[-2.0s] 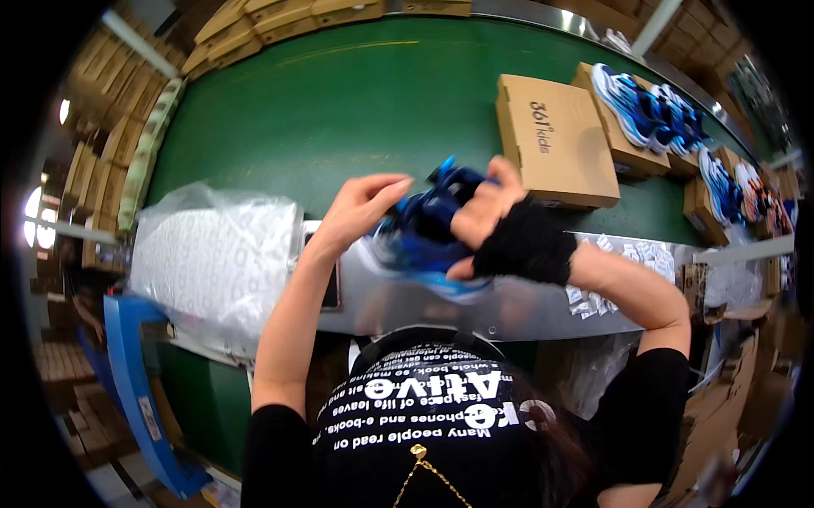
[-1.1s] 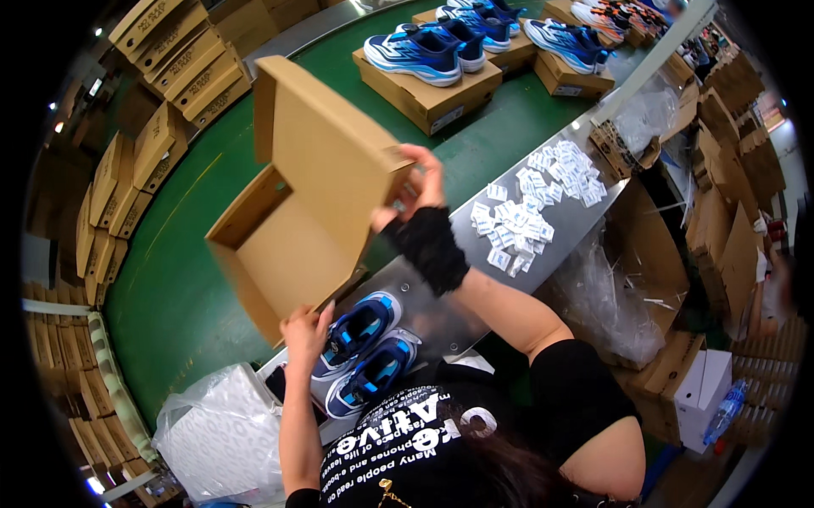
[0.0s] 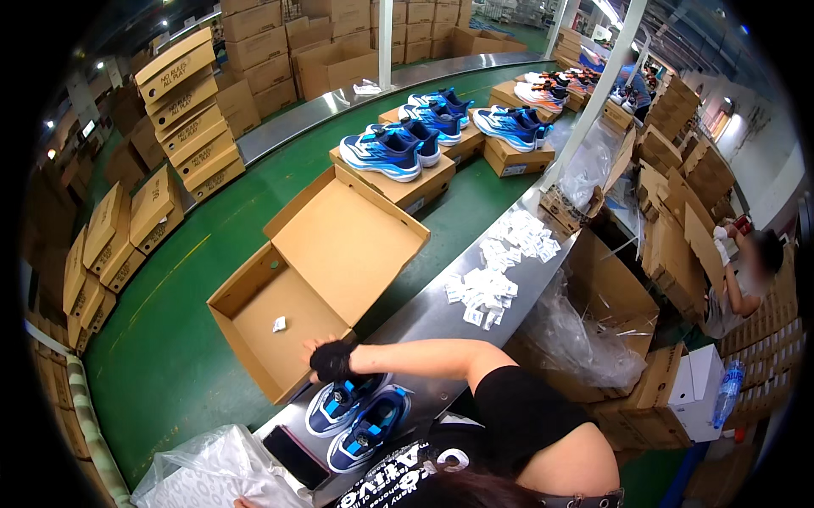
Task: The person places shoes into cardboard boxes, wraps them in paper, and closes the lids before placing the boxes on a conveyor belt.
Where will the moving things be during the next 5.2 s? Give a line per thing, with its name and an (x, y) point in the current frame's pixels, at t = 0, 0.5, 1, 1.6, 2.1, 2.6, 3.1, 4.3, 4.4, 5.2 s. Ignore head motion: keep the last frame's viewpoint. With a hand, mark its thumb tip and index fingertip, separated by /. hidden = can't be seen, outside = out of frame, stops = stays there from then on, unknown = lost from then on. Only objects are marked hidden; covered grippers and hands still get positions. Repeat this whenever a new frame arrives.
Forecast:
brown 361° kids shoebox: (315, 279) (315, 279) (315, 279) (315, 279) (315, 279) (315, 279) (315, 279) (266, 308) (249, 326) (183, 399)
brown 361° kids shoebox: (397, 180) (397, 180) (397, 180) (397, 180) (397, 180) (397, 180) (397, 180) (397, 180) (397, 180) (344, 212)
blue and white sneaker: (369, 429) (369, 429) (369, 429) (364, 436) (265, 340) hidden hidden hidden hidden hidden
blue and white sneaker: (346, 400) (346, 400) (346, 400) (346, 400) (346, 400) (346, 400) (353, 390) (270, 310) hidden hidden
blue and white sneaker: (380, 154) (380, 154) (380, 154) (380, 154) (380, 154) (380, 154) (380, 154) (380, 154) (380, 154) (364, 169)
blue and white sneaker: (410, 140) (410, 140) (410, 140) (410, 140) (410, 140) (410, 140) (410, 140) (410, 140) (410, 140) (389, 140)
white patterned wrapping paper sheet: hidden (174, 374) (260, 324) (316, 295) (239, 315) (245, 319) (238, 328) (238, 328) hidden hidden
left hand: (247, 507)/(237, 506) (187, 396)/(186, 387) (250, 374)/(226, 357) (232, 370)/(247, 379) (183, 361)/(194, 366) (261, 362)/(248, 349) (316, 402)/(294, 384) (215, 373)/(229, 366) (211, 379)/(230, 376) (164, 450)/(176, 426)
right hand: (315, 380)/(305, 357) (239, 403)/(219, 354) (436, 182)/(442, 172) (393, 422)/(395, 418) (272, 356)/(284, 352) (334, 360)/(322, 328) (391, 354)/(388, 343) (335, 329)/(322, 311) (330, 335)/(302, 329) (344, 253)/(349, 236)

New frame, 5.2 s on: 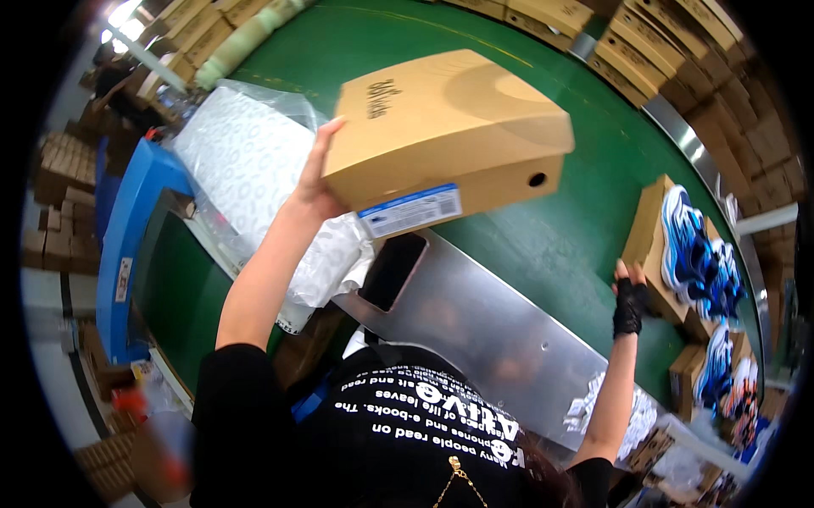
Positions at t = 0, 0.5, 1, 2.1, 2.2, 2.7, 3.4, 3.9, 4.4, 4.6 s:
brown 361° kids shoebox: (445, 140) (202, 273) (76, 258) (76, 258) (76, 258) (76, 258) (76, 258) (76, 258) (76, 258) hidden
brown 361° kids shoebox: (659, 254) (647, 259) (617, 275) (608, 255) (608, 254) (622, 238) (585, 239) stops
blue and white sneaker: (683, 248) (658, 232) (631, 251) (455, 335) stops
blue and white sneaker: (706, 260) (684, 263) (674, 271) (508, 314) (512, 315) (497, 302) stops
white patterned wrapping paper sheet: hidden hidden hidden hidden hidden hidden (258, 171) (274, 186) (321, 153) (361, 141)
left hand: (337, 119)/(377, 125) (185, 289)/(208, 294) (278, 207)/(281, 202) (514, 325)/(501, 300) (528, 311)/(517, 279) (542, 255)/(522, 236) (369, 193)/(370, 190) (322, 205)/(318, 210) (460, 141)/(457, 144) (588, 202)/(578, 187)
right hand: (622, 264)/(634, 260) (623, 268)/(613, 274) (627, 291)/(648, 289) (569, 303)/(588, 271) (574, 300)/(598, 269) (515, 325)/(538, 288) (524, 332)/(555, 297) (538, 323)/(579, 292) (520, 282)/(559, 215) (549, 218)/(582, 189)

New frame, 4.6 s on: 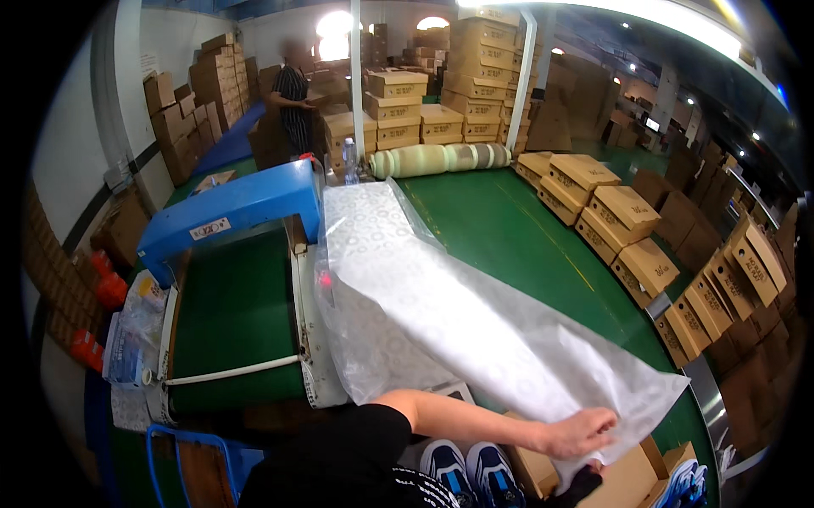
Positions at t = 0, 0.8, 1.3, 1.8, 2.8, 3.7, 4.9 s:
brown 361° kids shoebox: (610, 476) (610, 476) (610, 476) (610, 476) (610, 476) (610, 476) (592, 416)
blue and white sneaker: (448, 472) (448, 472) (459, 475) (609, 497) hidden hidden hidden
blue and white sneaker: (493, 476) (493, 476) (493, 476) (493, 476) (493, 476) (564, 370) hidden
white patterned wrapping paper sheet: (502, 330) (586, 441) (592, 454) (564, 411) (570, 419) (603, 424) hidden
left hand: (610, 437)/(609, 426) (524, 352)/(502, 332) (518, 369)/(515, 368) (498, 335)/(496, 332) (527, 417)/(543, 404) (566, 373)/(561, 368) (573, 355)/(571, 381)
right hand: (577, 440)/(609, 430) outside outside outside outside/(584, 507) (527, 486)/(529, 479) (616, 459)/(631, 431)

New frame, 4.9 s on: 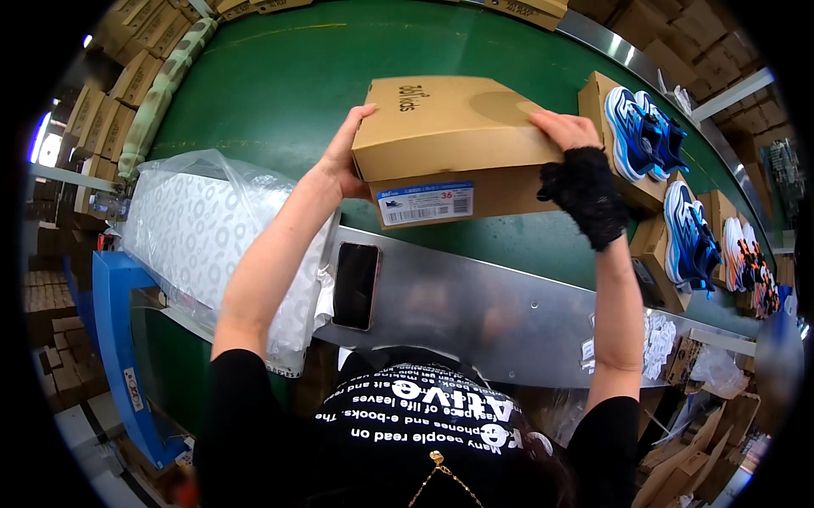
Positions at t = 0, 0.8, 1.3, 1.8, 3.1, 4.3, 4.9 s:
brown 361° kids shoebox: (455, 150) (566, 337) (281, 250) (174, 332) (168, 359) hidden hidden
brown 361° kids shoebox: (617, 146) (617, 146) (607, 143) (626, 236) (550, 176) (597, 205) (484, 171)
blue and white sneaker: (627, 132) (627, 132) (603, 119) hidden (480, 244) (450, 333) (450, 333)
blue and white sneaker: (661, 132) (661, 132) (640, 125) hidden (513, 185) (450, 281) (450, 281)
left hand: (375, 106)/(409, 127) (440, 293)/(436, 237) (234, 307)/(255, 280) (164, 384)/(180, 357) (171, 352)/(181, 351) (558, 190)/(547, 175) (298, 195)/(291, 180)
right hand: (550, 166)/(535, 123) (526, 175)/(533, 187) (599, 169)/(593, 179) (585, 180)/(577, 179) (521, 260)/(532, 251) (575, 254)/(602, 237) (561, 315)/(572, 314)

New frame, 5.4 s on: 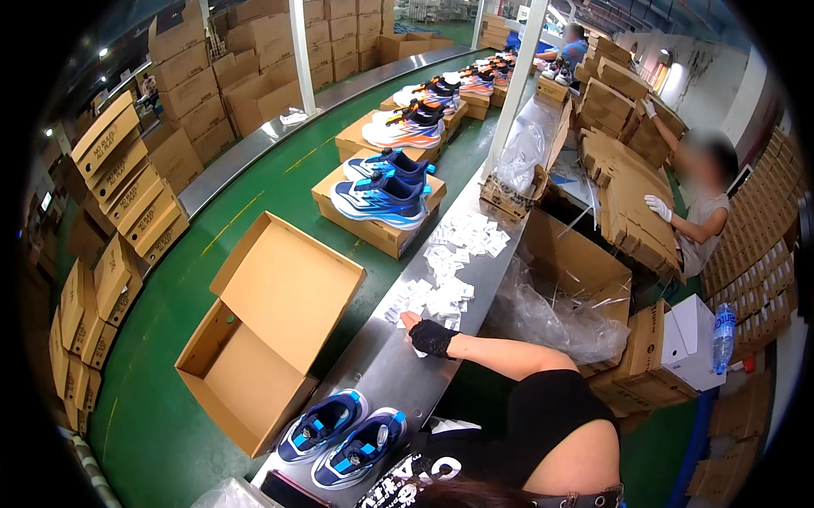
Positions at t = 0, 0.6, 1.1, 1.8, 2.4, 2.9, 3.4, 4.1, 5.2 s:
brown 361° kids shoebox: (265, 330) (265, 330) (265, 330) (265, 330) (265, 330) (265, 330) (265, 330) (265, 330) (207, 398)
blue and white sneaker: (360, 448) (360, 448) (360, 448) (349, 461) (217, 371) (255, 437) hidden hidden hidden
blue and white sneaker: (322, 425) (322, 425) (322, 425) (322, 425) (322, 425) (322, 425) (327, 432) (205, 396) hidden
white patterned wrapping paper sheet: hidden (169, 461) (280, 299) (261, 306) (221, 378) (213, 363) (226, 363) (226, 363) hidden
small white desiccant packet: (402, 319) (226, 340) hidden hidden hidden hidden hidden hidden hidden
left hand: outside (172, 429)/(179, 424) (237, 437)/(211, 420) (229, 439)/(228, 433) (191, 470)/(193, 472) (197, 396)/(205, 393) (259, 417)/(245, 409) (194, 410)/(196, 407) (198, 432)/(217, 419)
right hand: (407, 332)/(401, 322) (259, 425)/(221, 364) (348, 192)/(368, 172) (381, 449)/(385, 445) (232, 383)/(238, 376) (260, 430)/(247, 413) (355, 382)/(357, 378) (307, 411)/(299, 404) (270, 370)/(227, 364)

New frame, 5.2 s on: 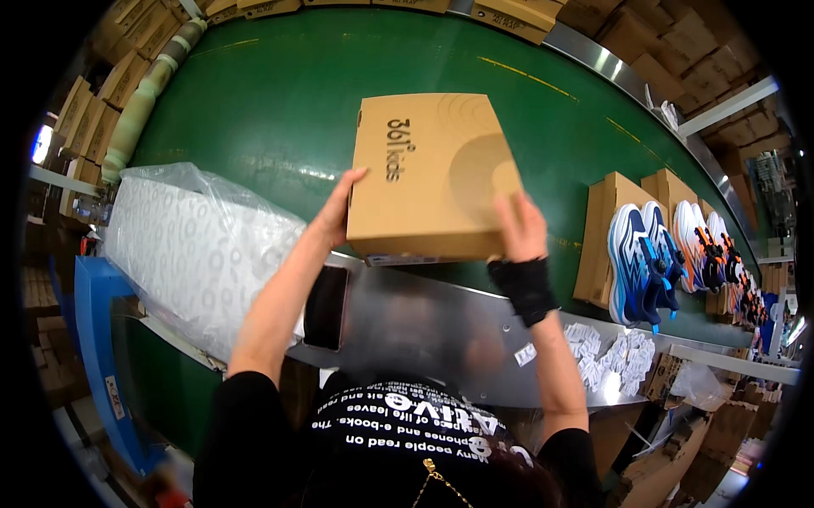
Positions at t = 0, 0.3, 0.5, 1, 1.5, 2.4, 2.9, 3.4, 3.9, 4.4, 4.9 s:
brown 361° kids shoebox: (432, 178) (454, 250) (430, 312) (242, 291) (168, 398) (180, 482) hidden hidden hidden hidden hidden
brown 361° kids shoebox: (608, 241) (608, 241) (608, 241) (608, 241) (608, 241) (608, 241) (616, 239) (518, 202) (529, 204) stops
pair of blue and white sneakers: (642, 263) (642, 263) (642, 263) (642, 263) (626, 247) (450, 361) (433, 340) stops
small white desiccant packet: hidden hidden hidden hidden hidden hidden hidden hidden (530, 290) (438, 175) hidden
left hand: (361, 169)/(388, 181) (346, 185)/(391, 211) (311, 212)/(366, 235) (179, 340)/(198, 316) (180, 357)/(191, 356) (459, 305)/(452, 280) (483, 310)/(475, 274) (443, 267)/(431, 261) (411, 245)/(413, 235) (239, 279)/(231, 274) (343, 187)/(343, 178)
right hand: (505, 248)/(500, 200) (548, 232)/(567, 192) (546, 250)/(556, 205) (493, 308)/(510, 280) (624, 308)/(640, 282) (476, 413)/(488, 384) (565, 272)/(581, 248) (551, 324)/(573, 310) (540, 297)/(551, 287) (437, 274)/(432, 263) (409, 291)/(439, 216)

